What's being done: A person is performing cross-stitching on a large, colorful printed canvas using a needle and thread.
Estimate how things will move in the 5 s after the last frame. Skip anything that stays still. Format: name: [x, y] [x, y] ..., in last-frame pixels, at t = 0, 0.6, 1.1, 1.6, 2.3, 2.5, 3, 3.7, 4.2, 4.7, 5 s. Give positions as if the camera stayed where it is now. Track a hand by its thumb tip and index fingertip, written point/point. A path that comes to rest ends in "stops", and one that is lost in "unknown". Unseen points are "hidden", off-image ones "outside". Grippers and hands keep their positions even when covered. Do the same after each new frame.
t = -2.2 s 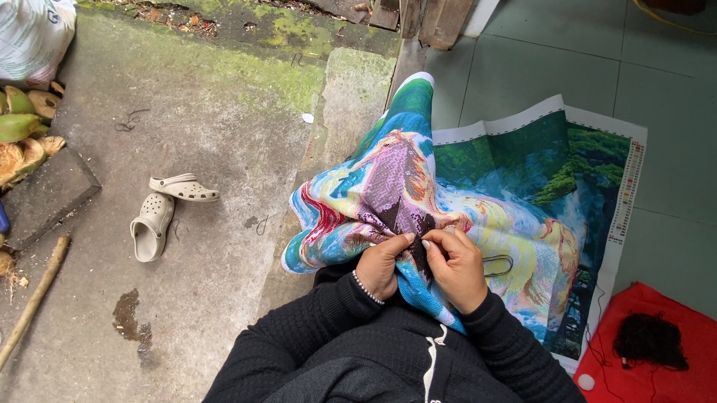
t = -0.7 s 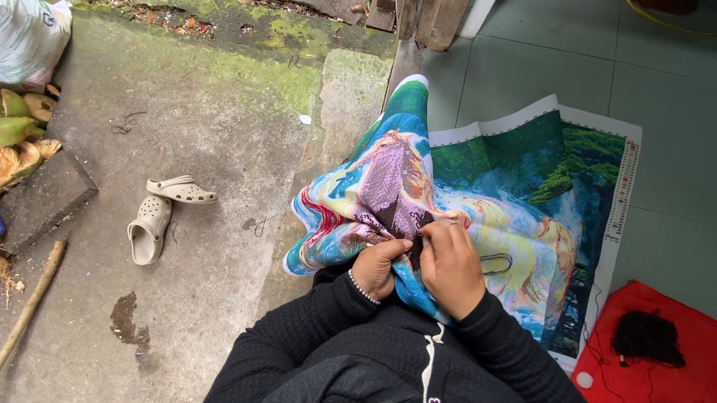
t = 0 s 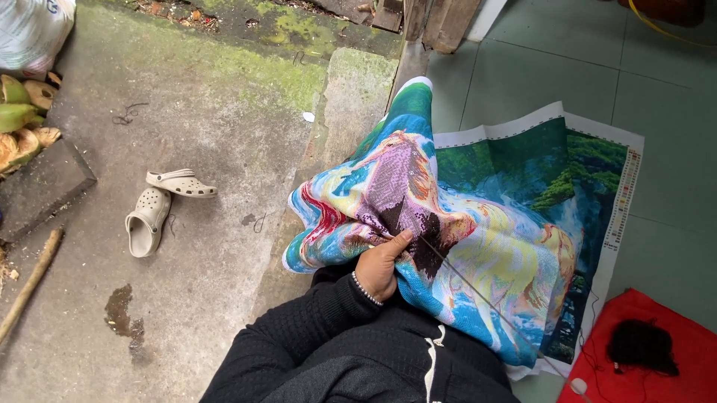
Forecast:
needle with dark thread: hidden hidden [503, 282] [424, 245] stops

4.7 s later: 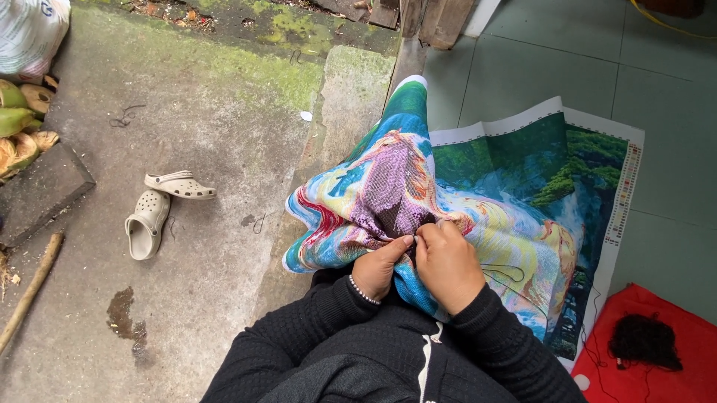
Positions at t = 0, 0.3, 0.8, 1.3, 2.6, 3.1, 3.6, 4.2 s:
needle with dark thread: [416, 237] [419, 241] [422, 243] [422, 243] [408, 248] hidden hidden [429, 229]
right hand: [419, 239]/[418, 238] [425, 242]/[423, 239] [430, 245]/[425, 242] [429, 245]/[425, 243] [419, 247]/[410, 250] unknown

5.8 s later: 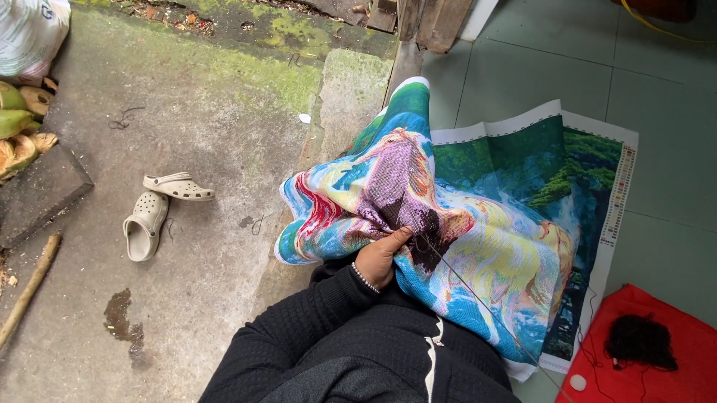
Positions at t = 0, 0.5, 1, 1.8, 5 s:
needle with dark thread: hidden [449, 255] [441, 244] [436, 286] hidden

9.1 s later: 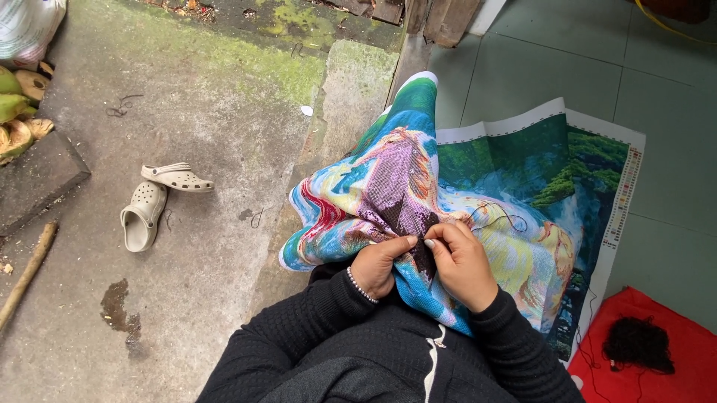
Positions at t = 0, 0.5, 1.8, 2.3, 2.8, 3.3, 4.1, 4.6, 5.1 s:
needle with dark thread: [425, 241] [426, 240] hidden hidden hidden [424, 248] [441, 237] [443, 235] [493, 224]
left hand: [417, 241]/[418, 230] [418, 243]/[417, 231] [405, 231]/[400, 223] [407, 223]/[404, 215] [414, 237]/[413, 226] [414, 241]/[415, 229] [415, 238]/[414, 226] [411, 237]/[408, 224] [411, 238]/[408, 226]

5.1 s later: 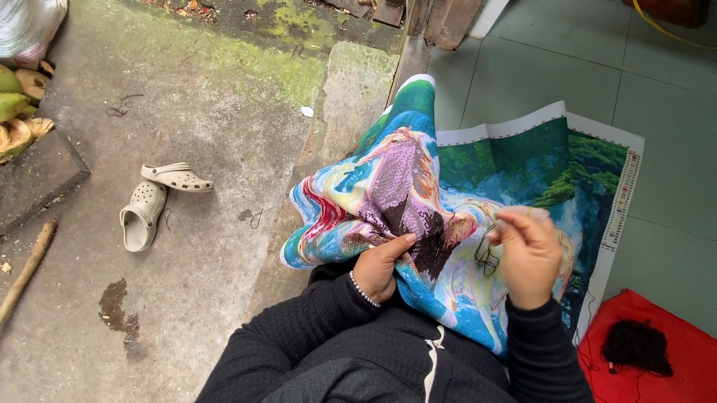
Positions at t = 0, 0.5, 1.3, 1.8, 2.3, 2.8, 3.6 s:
needle with dark thread: [494, 225] [429, 244] [427, 243] [426, 242] stops
right hand: [499, 218]/[496, 216] [435, 250]/[430, 244] [436, 248]/[428, 244] [435, 248]/[428, 244] [426, 242]/[422, 238] [429, 238]/[425, 235] [430, 238]/[427, 235]

